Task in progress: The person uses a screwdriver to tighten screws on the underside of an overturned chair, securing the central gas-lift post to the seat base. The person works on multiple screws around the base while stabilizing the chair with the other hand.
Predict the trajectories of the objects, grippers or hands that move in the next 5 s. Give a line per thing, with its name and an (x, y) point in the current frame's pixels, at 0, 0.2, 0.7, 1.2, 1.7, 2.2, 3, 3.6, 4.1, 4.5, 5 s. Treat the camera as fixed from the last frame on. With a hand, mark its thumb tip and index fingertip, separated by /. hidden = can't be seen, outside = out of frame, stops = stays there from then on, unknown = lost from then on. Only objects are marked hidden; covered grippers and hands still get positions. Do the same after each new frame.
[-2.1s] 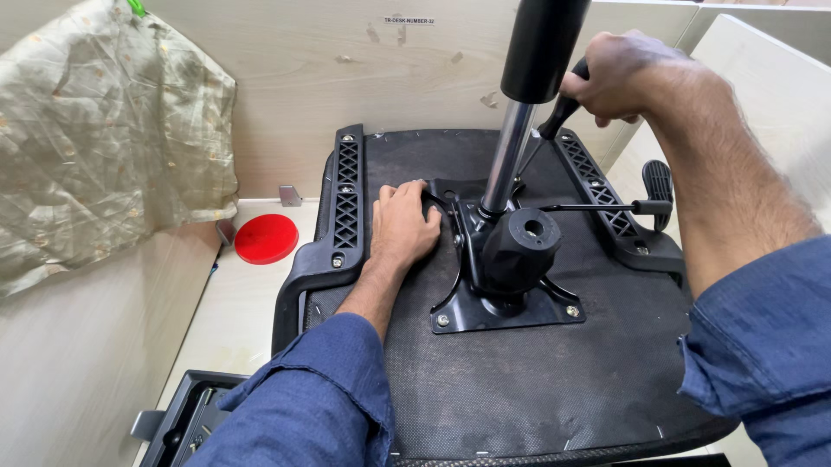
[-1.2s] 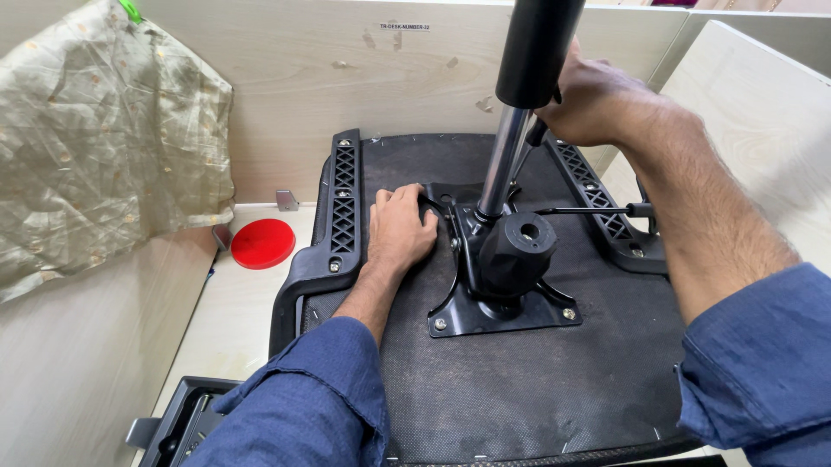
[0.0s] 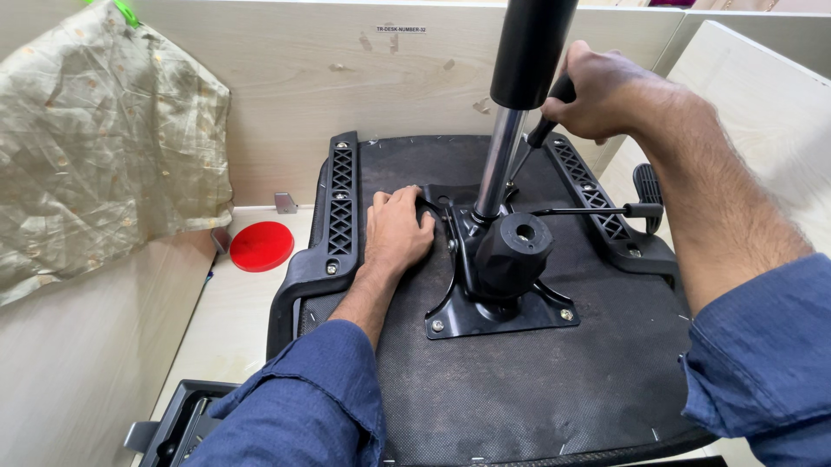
right hand: (548, 105)/(573, 81) (550, 107)/(581, 124) (551, 104)/(570, 73) (540, 101)/(558, 74) (543, 106)/(575, 111) (545, 110)/(571, 75) (553, 106)/(573, 120) (558, 104)/(588, 80) (544, 96)/(595, 133) (550, 115)/(571, 74) (541, 98)/(582, 107)

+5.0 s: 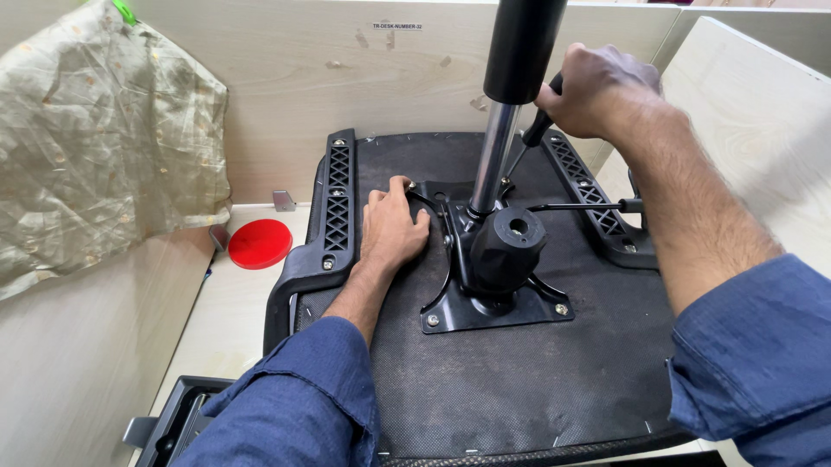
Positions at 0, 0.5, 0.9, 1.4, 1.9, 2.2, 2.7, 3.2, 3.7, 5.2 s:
right hand: (537, 93)/(578, 103) (551, 100)/(573, 65) (548, 104)/(581, 126) (534, 112)/(569, 127) (545, 121)/(563, 100) (544, 114)/(566, 96) (542, 103)/(568, 84) (541, 103)/(574, 123) (542, 98)/(583, 66) (553, 105)/(599, 76)

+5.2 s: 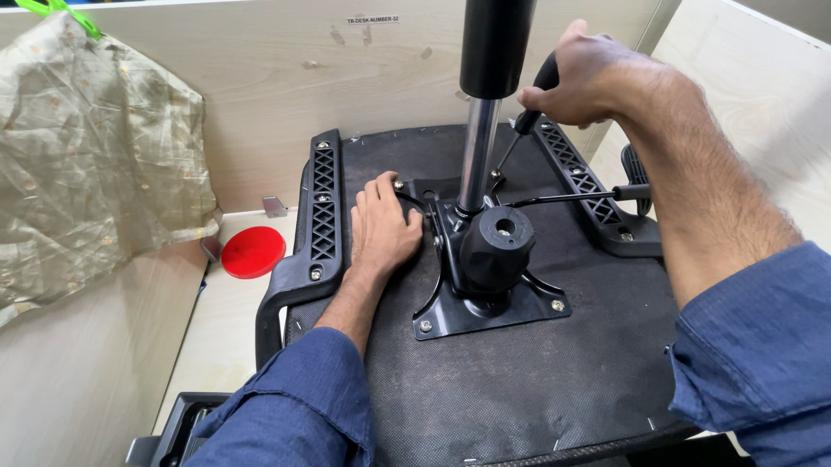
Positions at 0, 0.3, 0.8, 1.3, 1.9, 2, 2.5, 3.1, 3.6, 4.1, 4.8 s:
right hand: (535, 96)/(581, 62) (537, 92)/(550, 56) (512, 85)/(541, 31) (520, 85)/(540, 37) (533, 78)/(557, 83) (534, 79)/(558, 84) (532, 81)/(547, 58) (523, 85)/(557, 93) (540, 87)/(563, 68) (532, 88)/(566, 104) (533, 85)/(559, 65)

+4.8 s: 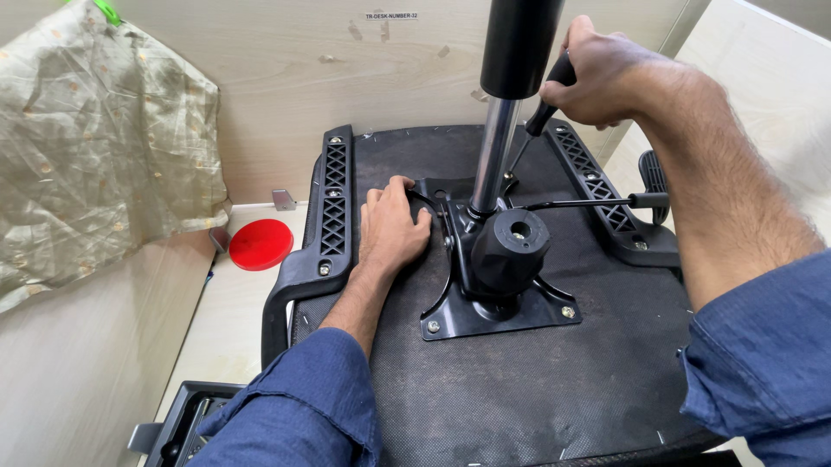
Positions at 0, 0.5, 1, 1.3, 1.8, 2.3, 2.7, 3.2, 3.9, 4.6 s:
right hand: (554, 86)/(581, 66) (549, 93)/(587, 119) (559, 97)/(592, 66) (555, 96)/(590, 74) (553, 86)/(591, 117) (554, 78)/(585, 59) (562, 79)/(590, 89) (552, 93)/(596, 103) (563, 91)/(597, 99) (551, 94)/(594, 118)

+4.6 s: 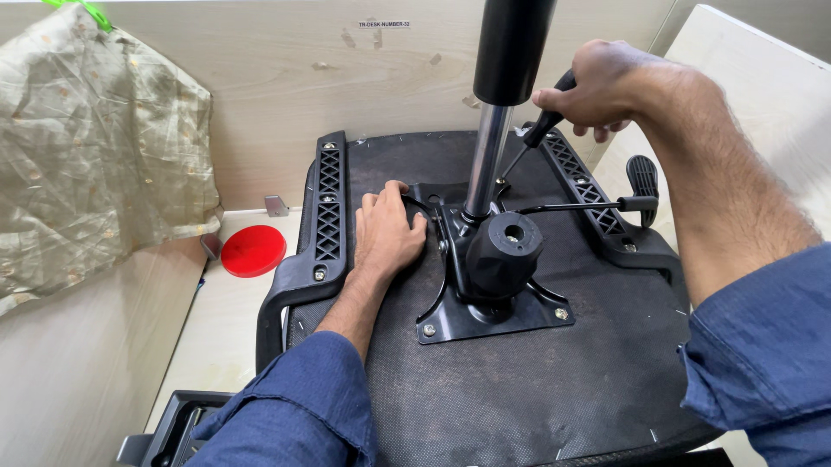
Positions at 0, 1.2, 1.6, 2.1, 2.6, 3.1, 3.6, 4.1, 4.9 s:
right hand: (543, 100)/(585, 124) (547, 90)/(569, 112) (542, 85)/(573, 118) (533, 102)/(559, 65) (533, 97)/(574, 64) (546, 86)/(577, 75) (541, 112)/(576, 114) (542, 107)/(578, 108) (545, 104)/(579, 71)

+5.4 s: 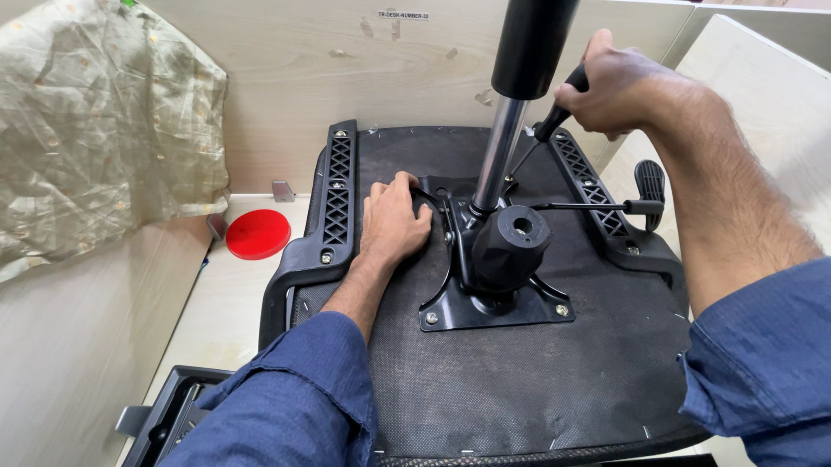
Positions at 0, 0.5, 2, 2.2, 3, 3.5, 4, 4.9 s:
right hand: (569, 90)/(602, 69) (562, 89)/(601, 77) (552, 77)/(556, 87) (554, 79)/(561, 89) (537, 78)/(547, 88) (560, 83)/(566, 97) (541, 99)/(553, 63) (550, 95)/(550, 96)

